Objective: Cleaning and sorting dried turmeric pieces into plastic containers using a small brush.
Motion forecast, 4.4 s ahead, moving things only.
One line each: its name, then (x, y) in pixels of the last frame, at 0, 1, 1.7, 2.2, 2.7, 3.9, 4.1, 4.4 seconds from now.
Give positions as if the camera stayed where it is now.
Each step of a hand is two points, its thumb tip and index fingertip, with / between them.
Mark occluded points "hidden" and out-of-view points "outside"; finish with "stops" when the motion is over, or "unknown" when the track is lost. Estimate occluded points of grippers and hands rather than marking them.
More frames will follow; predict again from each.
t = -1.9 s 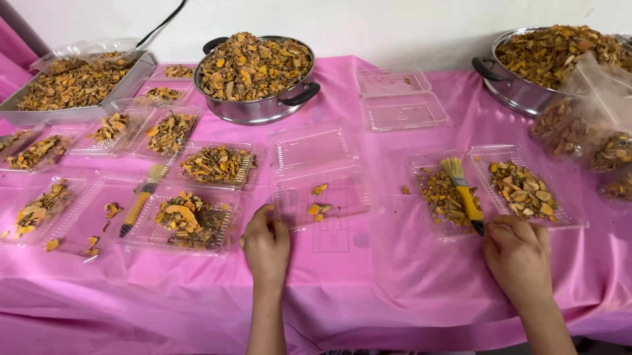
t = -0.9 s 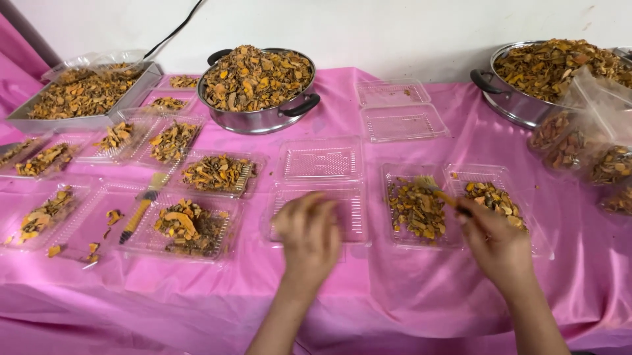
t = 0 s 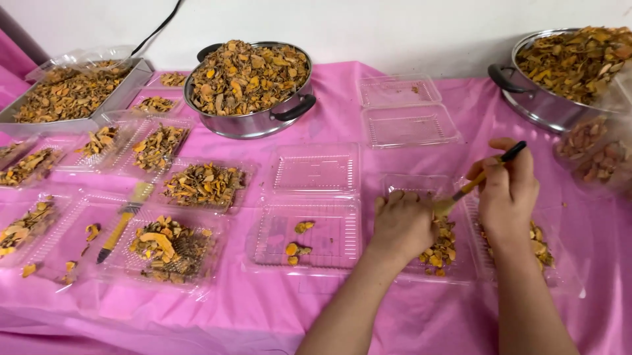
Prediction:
yellow-handled brush with black tip: (478, 179) hidden hidden (530, 209) (454, 230) (510, 224) hidden hidden
large dried turmeric slice: hidden (406, 172) (421, 173) (423, 180) (399, 174) (295, 220) stops
left hand: (431, 227)/(426, 214) (403, 176)/(414, 163) (408, 175)/(424, 164) (432, 183)/(427, 177) (393, 171)/(400, 167) (423, 216)/(419, 220) (419, 189)/(427, 189) (408, 181)/(415, 169)
right hand: (496, 162)/(491, 147) (502, 199)/(487, 189) (510, 188)/(498, 179) (487, 182)/(483, 181) (487, 187)/(477, 185) (500, 178)/(499, 177) (520, 194)/(509, 187) (521, 196)/(502, 188)

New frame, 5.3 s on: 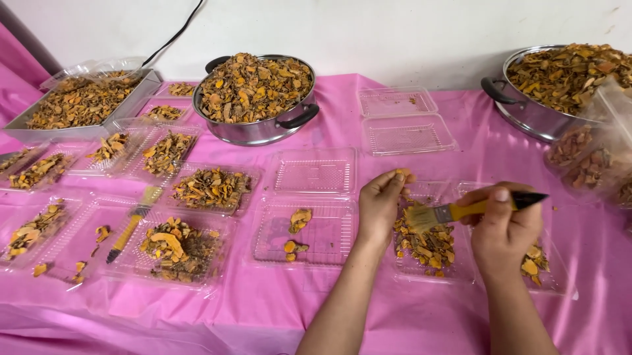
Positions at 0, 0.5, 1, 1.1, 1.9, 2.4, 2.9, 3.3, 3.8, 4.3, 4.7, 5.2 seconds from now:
yellow-handled brush with black tip: (474, 208) (468, 197) (473, 195) (475, 195) (484, 194) (493, 205) (497, 202) (469, 202) (477, 200) (493, 195) (479, 201) (470, 203)
small dried turmeric piece: (405, 176) (368, 201) (330, 227) stops
small dried turmeric piece: hidden hidden hidden hidden hidden (418, 200) (421, 200) (408, 193) (417, 188) (407, 182) (399, 177) (360, 200)
left hand: (402, 178)/(409, 170) (334, 184)/(334, 195) (414, 232)/(405, 237) (411, 249)/(409, 251) (414, 202)/(412, 218) (416, 200)/(422, 188) (419, 204)/(427, 190) (405, 190)/(413, 185) (414, 188)/(422, 184) (429, 192)/(435, 187) (398, 177)/(405, 176) (345, 187)/(348, 190)
right hand: (503, 192)/(492, 193) (487, 186)/(483, 186) (492, 182)/(491, 185) (493, 182)/(493, 183) (505, 180)/(502, 184) (520, 189)/(513, 190) (525, 188)/(520, 186) (494, 189)/(490, 187) (502, 190)/(496, 187) (521, 181)/(516, 183) (499, 191)/(494, 191) (489, 189)/(484, 188)

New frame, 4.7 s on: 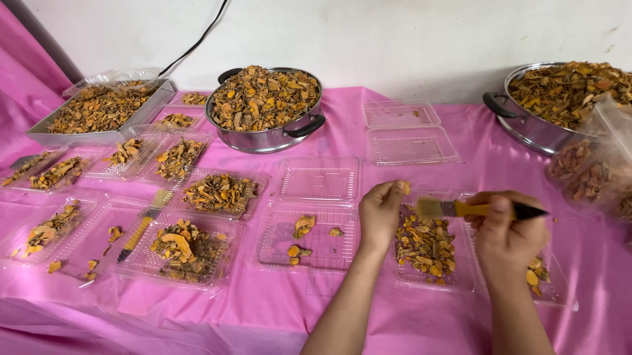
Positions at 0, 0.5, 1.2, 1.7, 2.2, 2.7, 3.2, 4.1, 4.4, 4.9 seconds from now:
yellow-handled brush with black tip: (480, 210) (471, 212) (475, 210) (480, 209) (493, 207) (475, 216) (489, 212) (476, 210) stops
clear clamshell container with a few turmeric pieces: (314, 209) (314, 209) (314, 209) (314, 209) (314, 209) (314, 209) (314, 209) (314, 209) (311, 212) (310, 195)
small dried turmeric piece: (403, 186) (364, 208) (312, 236) (312, 236) (312, 236) (312, 236) (312, 236) (312, 236) (312, 236) hidden
small dried turmeric piece: hidden hidden hidden hidden (410, 187) (412, 187) (416, 194) (316, 220) hidden hidden
left hand: (401, 186)/(408, 185) (349, 194)/(353, 197) (426, 255)/(412, 245) (414, 231)/(413, 239) (411, 194)/(416, 194) (411, 194)/(415, 195) (413, 203)/(422, 196) (305, 232)/(309, 237) (319, 277)/(320, 263) (348, 246)/(349, 219)
right hand: (499, 201)/(495, 201) (490, 198)/(485, 198) (489, 193)/(491, 196) (500, 193)/(499, 195) (518, 203)/(513, 199) (504, 202)/(495, 204) (516, 202)/(510, 203) (496, 183)/(492, 191) stops

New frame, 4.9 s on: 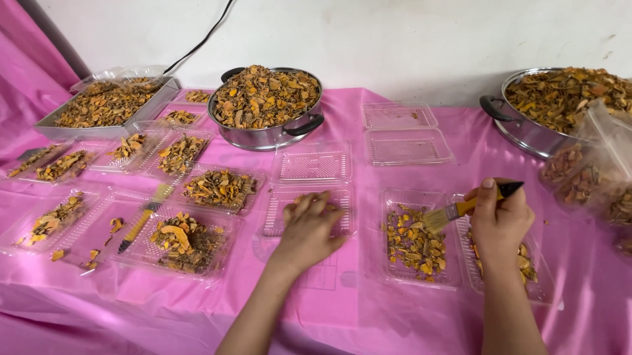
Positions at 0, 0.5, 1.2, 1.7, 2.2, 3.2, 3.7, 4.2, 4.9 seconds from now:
yellow-handled brush with black tip: (472, 204) (471, 205) (471, 204) (465, 204) (474, 201) (452, 207) (469, 202) (477, 198) (482, 203)
small dried turmeric piece: hidden hidden hidden hidden hidden (413, 183) (319, 225) stops
left hand: (346, 240)/(348, 213) (398, 242)/(394, 235) (408, 191)/(414, 187) (327, 194)/(331, 192) (405, 245)/(398, 245) (397, 182)/(407, 175) (370, 200)/(379, 204) (415, 203)/(418, 210) (418, 200)/(415, 193)
right hand: (489, 179)/(486, 188) (490, 179)/(488, 189) (492, 194)/(486, 194) (487, 186)/(480, 194) (491, 185)/(489, 191) (474, 199)/(466, 200) (491, 189)/(485, 193) (495, 192)/(489, 191) (507, 190)/(499, 194)

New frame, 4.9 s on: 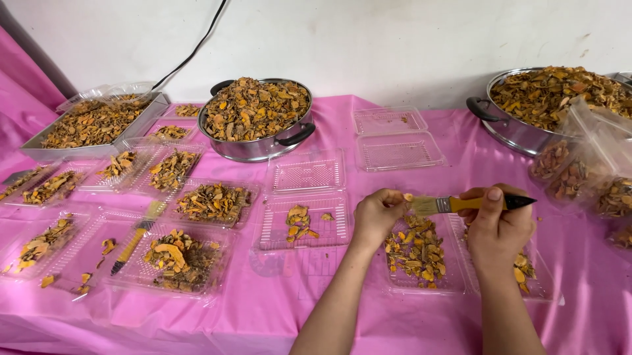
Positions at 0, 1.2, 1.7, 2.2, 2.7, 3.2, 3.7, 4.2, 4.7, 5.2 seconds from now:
yellow-handled brush with black tip: (471, 203) (454, 201) (456, 202) (469, 204) (459, 214) (463, 212) (465, 214) (459, 219) (459, 212) (462, 211)
small dried turmeric piece: (408, 197) hidden (327, 236) stops
small dried turmeric piece: hidden hidden hidden hidden (393, 198) (352, 222) (315, 244) stops
left hand: (409, 204)/(406, 197) (348, 223)/(346, 213) (385, 245)/(384, 240) (397, 217)/(396, 230) (395, 196)/(402, 192) (343, 203)/(340, 206) (381, 253)/(385, 245) (401, 207)/(407, 204) (394, 200)/(401, 194) (343, 209)/(343, 209)
right hand: (493, 190)/(486, 194) (475, 186)/(465, 193) (477, 186)/(468, 191) (497, 195)/(489, 195) (487, 210)/(478, 204) (477, 203)/(476, 201) (479, 200)/(476, 199) (479, 201)/(473, 203) (478, 205)/(470, 204) (478, 196)/(473, 199)

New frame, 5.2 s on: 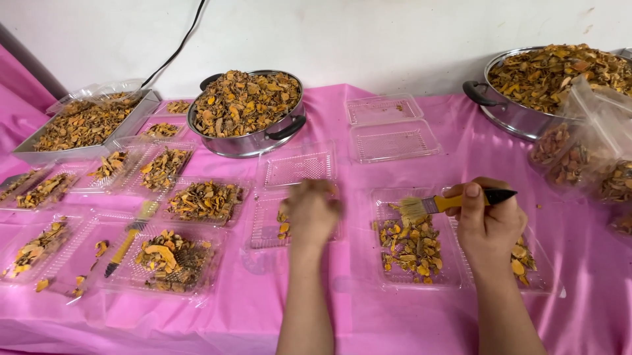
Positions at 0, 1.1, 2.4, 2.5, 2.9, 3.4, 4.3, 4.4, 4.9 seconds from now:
yellow-handled brush with black tip: (455, 201) (447, 206) (463, 197) (467, 196) (446, 205) (457, 201) (462, 193) (451, 207) (453, 201)
left hand: (334, 203)/(334, 203) (394, 197)/(396, 195) (399, 222)/(393, 234) (401, 210)/(395, 225) (388, 190)/(394, 188) (345, 195)/(350, 193) (386, 189)/(395, 187) (385, 187)/(394, 184) (331, 181)/(327, 186)
right hand: (471, 186)/(467, 189) (466, 186)/(458, 192) (484, 177)/(478, 184) (486, 179)/(478, 186) (465, 186)/(458, 192) (473, 180)/(469, 186) (485, 189)/(475, 187) (473, 190)/(464, 192) (471, 179)/(460, 189)

